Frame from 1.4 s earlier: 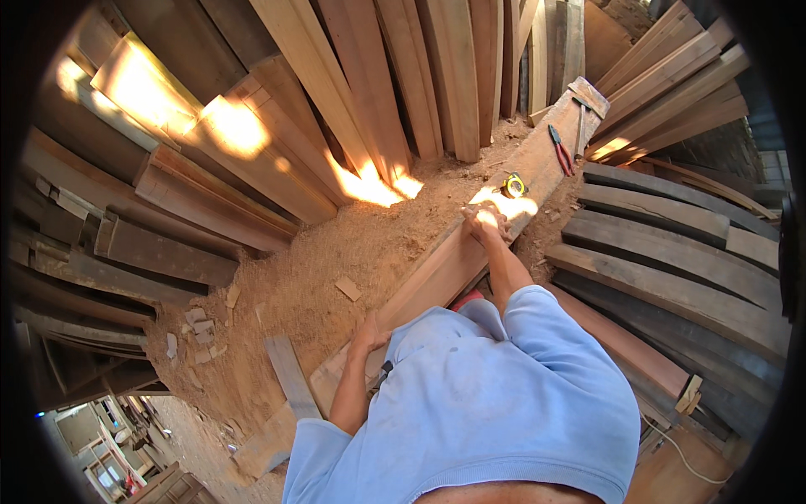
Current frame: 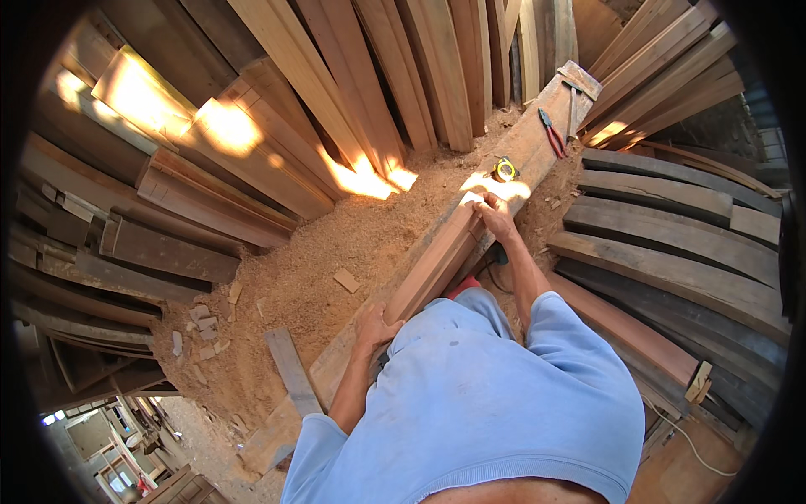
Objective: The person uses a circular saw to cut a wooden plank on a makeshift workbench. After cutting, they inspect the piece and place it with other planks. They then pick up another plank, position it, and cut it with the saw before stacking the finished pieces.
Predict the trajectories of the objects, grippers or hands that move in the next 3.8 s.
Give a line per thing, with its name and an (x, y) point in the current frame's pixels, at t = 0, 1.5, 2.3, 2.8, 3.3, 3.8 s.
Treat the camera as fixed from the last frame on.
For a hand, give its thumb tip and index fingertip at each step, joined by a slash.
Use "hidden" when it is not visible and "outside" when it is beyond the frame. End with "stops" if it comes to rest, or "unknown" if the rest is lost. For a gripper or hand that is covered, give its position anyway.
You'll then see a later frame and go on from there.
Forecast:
pair of reddish-brown planks: (435, 265) (297, 236) (282, 233) (276, 239) (357, 212) (352, 219)
left hand: (402, 325)/(384, 308) (344, 304)/(335, 279) (344, 317)/(294, 290) (344, 320)/(292, 296) (358, 312)/(307, 285) (352, 315)/(327, 282)
right hand: (475, 203)/(472, 201) (284, 301)/(288, 238) (252, 314)/(271, 262) (252, 320)/(263, 268) (339, 301)/(323, 233) (313, 316)/(307, 256)

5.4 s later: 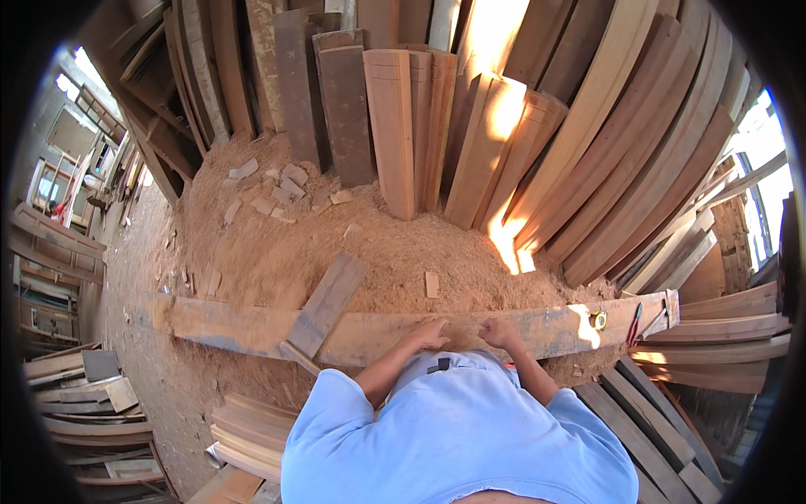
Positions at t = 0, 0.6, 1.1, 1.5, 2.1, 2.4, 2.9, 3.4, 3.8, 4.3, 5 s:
pair of pale pinkish planks: (247, 461) (247, 461) (247, 461) (247, 461) (247, 461) (247, 461) (251, 468) (248, 467) (260, 462) (259, 465) (235, 476)
left hand: (447, 343)/(446, 322) (422, 391)/(415, 390) (456, 433)/(456, 433) (417, 436)/(415, 437) (334, 474)/(330, 483) (329, 479)/(326, 494) (318, 476)/(306, 489) (313, 457)/(310, 473) (317, 441)/(324, 443) (283, 449)/(286, 434) (260, 467)/(267, 446)
right hand: (478, 332)/(486, 331) (483, 334)/(491, 333) (436, 337)/(440, 329) (346, 364)/(339, 348) (286, 323)/(272, 298) (294, 312)/(277, 291) (288, 310)/(272, 290) (295, 318)/(276, 297) (290, 330)/(276, 305) (281, 421)/(265, 401) (273, 461)/(257, 446)

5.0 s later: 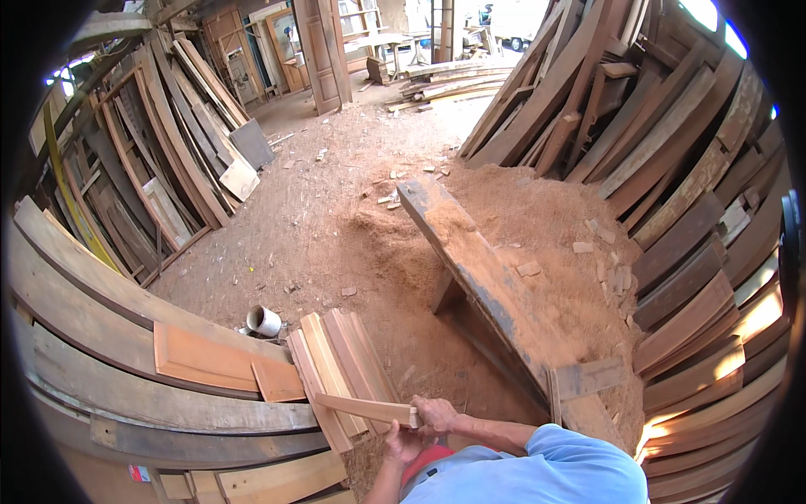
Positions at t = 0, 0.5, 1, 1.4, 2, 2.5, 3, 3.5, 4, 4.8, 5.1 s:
pair of pale pinkish planks: (366, 408) (354, 407) (398, 395) (508, 414) (587, 462) (603, 465) (613, 471) (608, 475) (614, 469) stops
left hand: (389, 423)/(414, 413) (367, 418)/(387, 415) (406, 399)/(413, 388) (441, 403)/(457, 394) (555, 426)/(544, 424) (582, 429)/(570, 430) (587, 442)/(577, 446) (576, 437)/(561, 445) (580, 431)/(565, 437) (534, 390)/(514, 383) (532, 403)/(527, 405)
right hand: (416, 433)/(413, 406) (389, 434)/(395, 415) (438, 414)/(449, 396) (573, 456)/(571, 441) outside outside outside outside outside (591, 494)/(585, 495) (573, 488)/(566, 494)

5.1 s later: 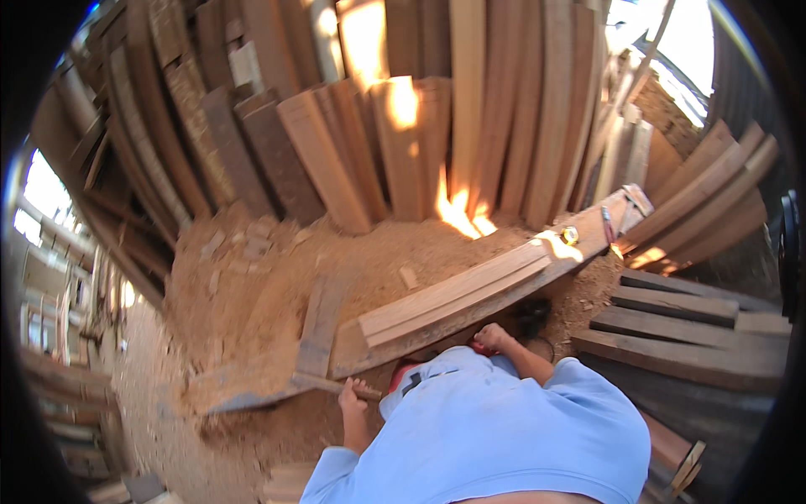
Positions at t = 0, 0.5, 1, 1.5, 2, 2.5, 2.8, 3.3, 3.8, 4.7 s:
pair of pale pinkish planks: (456, 294) (456, 294) (456, 294) (456, 294) (463, 295) (467, 295) (466, 295) (466, 296) (466, 295) (472, 299)
T-shaped wooden saw guide: (319, 330) (327, 311) (412, 297) (481, 283) (500, 250) (503, 246) (505, 244) (506, 244) (506, 243) (512, 240)
left hand: (350, 376)/(354, 378) (330, 334)/(331, 337) (417, 335)/(407, 332) (465, 357)/(463, 345) (491, 325)/(494, 284) (495, 316)/(503, 295) (495, 317)/(503, 296) (496, 318)/(504, 296) (494, 319)/(505, 297) (492, 322)/(498, 307)
right hand: (476, 337)/(482, 344) (501, 349)/(503, 355) (488, 339)/(486, 344) (492, 321)/(489, 323) (515, 293)/(514, 294) (516, 291)/(514, 292) (520, 289)/(517, 291) (522, 288)/(518, 290) (524, 285)/(518, 290) (519, 341)/(523, 339)

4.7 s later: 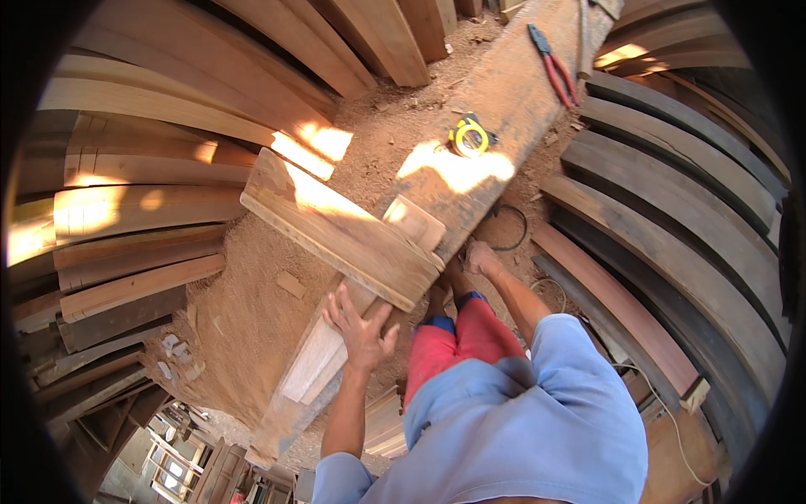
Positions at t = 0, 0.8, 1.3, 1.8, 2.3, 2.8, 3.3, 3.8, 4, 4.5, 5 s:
pair of pale pinkish planks: (355, 302) (376, 308) (360, 301) (341, 321) (337, 326) (339, 327) (344, 324) (338, 329) (335, 331) (335, 334) (334, 341)
T-shaped wooden saw guide: (343, 231) (304, 286) (339, 239) (346, 217) (348, 209) (342, 214) (343, 215) (338, 215) (337, 214) (339, 213) (333, 211)
teal circular saw: hidden hidden (512, 236) (517, 344) (537, 350) (527, 420) (525, 414) (484, 355) (467, 343) (461, 344) (430, 347)
left hand: (394, 331)/(390, 310) (403, 346)/(390, 319) (393, 333)/(386, 310) (394, 310)/(390, 285) (397, 304)/(392, 277) (393, 310)/(386, 284) (393, 311)/(386, 286) (395, 311)/(388, 284) (397, 310)/(390, 282) (397, 312)/(362, 279) (395, 313)/(365, 283)
right hand: (461, 257)/(465, 245) (496, 224)/(496, 216) (508, 245)/(510, 236) (519, 332)/(524, 322) (529, 327)/(536, 324) (543, 413)/(541, 386) (541, 407)/(539, 383) (488, 357)/(490, 332) (470, 346)/(472, 319) (470, 347)/(471, 318) (448, 347)/(450, 322)

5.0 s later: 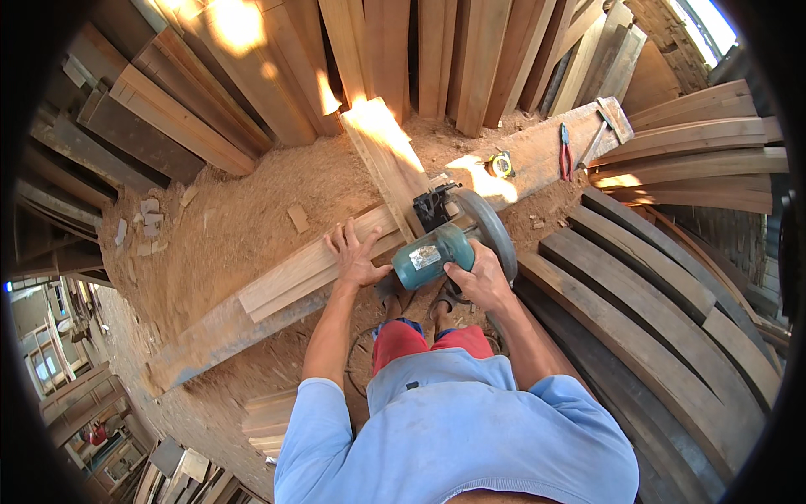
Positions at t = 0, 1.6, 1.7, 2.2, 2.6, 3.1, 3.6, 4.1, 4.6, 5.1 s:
teal circular saw: (452, 241) (422, 214) (422, 213) (470, 252) (501, 262) (451, 241) (428, 225) (419, 208) (411, 196) (403, 182)
right hand: (450, 267)/(455, 254) (416, 236)/(420, 225) (414, 235)/(419, 224) (474, 277)/(475, 261) (496, 287)/(499, 275) (448, 268)/(451, 254) (424, 254)/(427, 242) (412, 233)/(415, 222) (405, 218)/(411, 209) (393, 194)/(400, 188)

